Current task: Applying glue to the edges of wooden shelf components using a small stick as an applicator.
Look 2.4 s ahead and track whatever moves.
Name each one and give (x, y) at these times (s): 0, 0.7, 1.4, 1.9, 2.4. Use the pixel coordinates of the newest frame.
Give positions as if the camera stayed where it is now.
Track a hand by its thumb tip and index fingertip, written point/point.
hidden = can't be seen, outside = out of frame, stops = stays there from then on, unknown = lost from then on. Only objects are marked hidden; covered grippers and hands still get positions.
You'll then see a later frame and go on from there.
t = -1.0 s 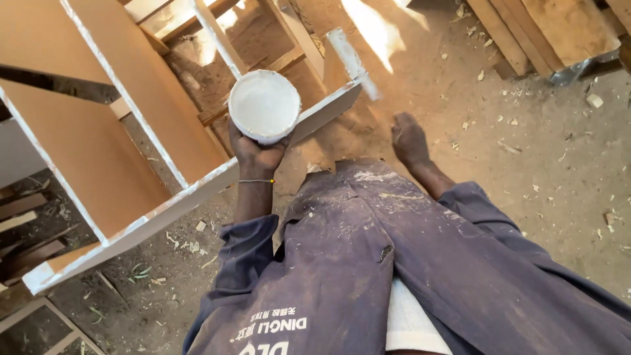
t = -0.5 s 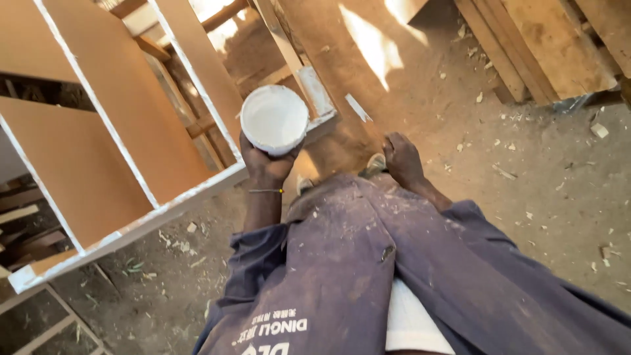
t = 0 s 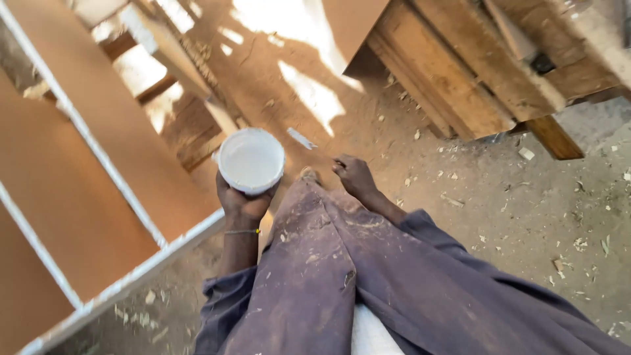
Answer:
white plastic glue tub: (251, 161) outside outside outside outside
thin wooden applicator stick: (321, 153) (553, 64) outside outside outside
left hand: (225, 156)/(243, 151) outside outside outside outside
right hand: (333, 167)/(332, 162) (565, 33)/(567, 34) outside outside outside

